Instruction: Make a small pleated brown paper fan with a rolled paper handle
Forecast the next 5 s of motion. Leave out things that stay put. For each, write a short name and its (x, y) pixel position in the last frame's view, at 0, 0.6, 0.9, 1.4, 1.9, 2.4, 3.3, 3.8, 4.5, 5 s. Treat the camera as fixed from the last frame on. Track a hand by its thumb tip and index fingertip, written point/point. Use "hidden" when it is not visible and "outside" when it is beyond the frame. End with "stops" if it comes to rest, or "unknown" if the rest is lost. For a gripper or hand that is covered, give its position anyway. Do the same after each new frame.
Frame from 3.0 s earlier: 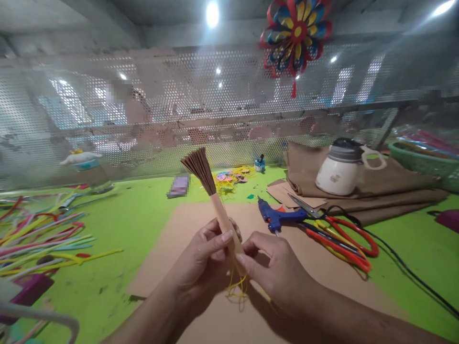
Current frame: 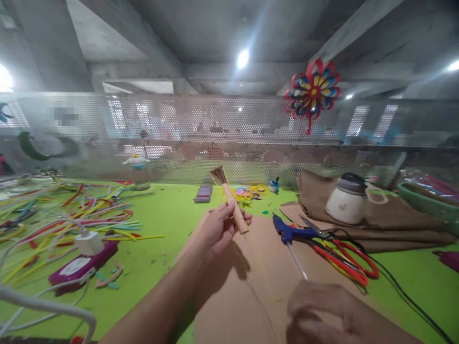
pleated brown paper fan with rolled handle and yellow string: (230, 199) (246, 200) (247, 206) (255, 206) (262, 207) (259, 203) (250, 203) (251, 199) (262, 209) (254, 205)
left hand: (236, 204)/(240, 207) (253, 212)/(255, 211) (252, 213)/(255, 213) unknown

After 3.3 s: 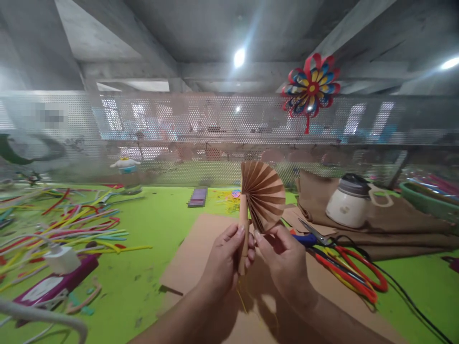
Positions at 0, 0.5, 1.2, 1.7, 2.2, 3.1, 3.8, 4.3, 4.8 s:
pleated brown paper fan with rolled handle and yellow string: (245, 212) (245, 207) (259, 218) (249, 213) (250, 215) (247, 213) (252, 218) (255, 221) (230, 206)
left hand: (251, 230)/(251, 237) (248, 228)/(246, 226) (252, 238)/(252, 231) (257, 231)/(252, 239) (260, 233)/(257, 240) (256, 233)/(254, 238) (262, 238)/(257, 244) (267, 243)/(259, 246) (244, 221)/(238, 220)
right hand: (255, 233)/(257, 240) (287, 210)/(288, 205) (294, 189)/(292, 197) (264, 222)/(265, 229) (257, 229)/(258, 240) (262, 224)/(264, 226) (261, 192)/(263, 199) (260, 195)/(260, 209) (235, 259)/(234, 263)

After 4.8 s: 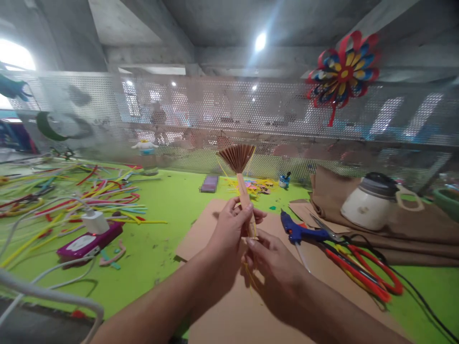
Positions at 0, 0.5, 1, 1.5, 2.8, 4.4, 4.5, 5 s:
pleated brown paper fan with rolled handle and yellow string: (243, 190) (246, 194) (251, 197) (248, 196) (252, 196) (236, 195) (237, 196) (244, 197)
left hand: (256, 205)/(250, 204) (258, 208)/(256, 211) (254, 203)/(258, 206) (261, 206)/(258, 215) (258, 206)/(265, 207) unknown
right hand: (244, 239)/(243, 243) (252, 232)/(252, 252) (258, 235)/(253, 253) (255, 240)/(249, 258) (260, 240)/(255, 259) (259, 272)/(246, 274) (250, 281)/(241, 291) (267, 253)/(263, 255)

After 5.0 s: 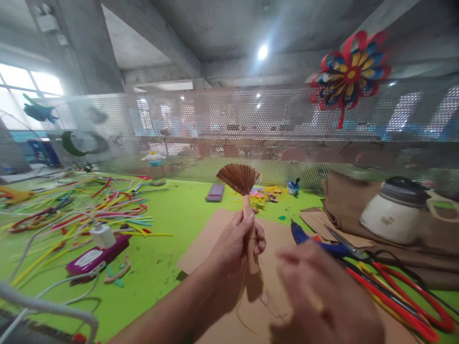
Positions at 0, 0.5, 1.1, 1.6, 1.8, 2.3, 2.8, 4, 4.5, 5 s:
pleated brown paper fan with rolled handle and yellow string: (248, 210) (264, 205) (252, 215) (251, 215) (249, 216) (254, 217) (266, 217) hidden (254, 239) (253, 237)
left hand: (256, 215)/(256, 215) (278, 228)/(272, 238) (256, 218)/(263, 222) (255, 215)/(260, 215) (253, 215)/(258, 216) (256, 214)/(262, 225) (264, 220)/(275, 227) unknown
right hand: (275, 278)/(270, 279) (260, 208)/(259, 216) (276, 221)/(276, 230) (267, 265)/(269, 288) (265, 274)/(265, 295) (281, 250)/(280, 265) (265, 258)/(257, 260) unknown

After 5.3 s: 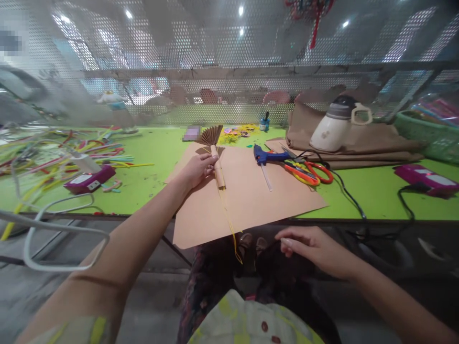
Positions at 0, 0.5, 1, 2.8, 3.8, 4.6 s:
pleated brown paper fan with rolled handle and yellow string: (215, 157) (215, 157) (216, 158) (220, 158) (221, 165) (222, 164)
left hand: (216, 153)/(218, 153) (216, 153)/(218, 153) (216, 153)/(218, 152) (224, 153)/(227, 156) (226, 167)/(222, 169) (229, 168)/(222, 172)
right hand: (282, 241)/(275, 244) (282, 241)/(276, 248) (271, 243)/(267, 250) (232, 190)/(227, 197) (230, 183)/(222, 184) (229, 177)/(217, 171)

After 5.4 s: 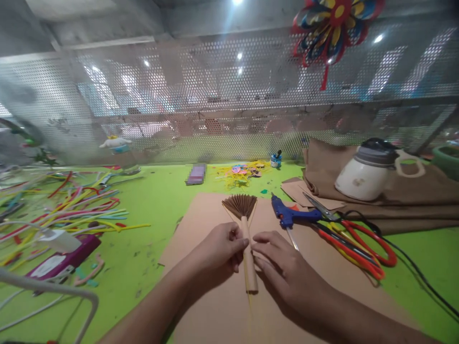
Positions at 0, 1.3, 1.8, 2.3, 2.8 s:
pleated brown paper fan with rolled handle and yellow string: (246, 237) (242, 231) (242, 232) (241, 242) (241, 219)
large tan paper sheet: (255, 268) (255, 268) (255, 268) (255, 268) (249, 249)
left hand: (252, 241)/(242, 245) (231, 228)/(227, 236) (263, 252)/(258, 264) (242, 265)/(250, 258) (210, 221)/(233, 235)
right hand: (260, 261)/(244, 257) (252, 258)/(245, 255) (299, 269)/(293, 272) outside (332, 313)/(311, 310)

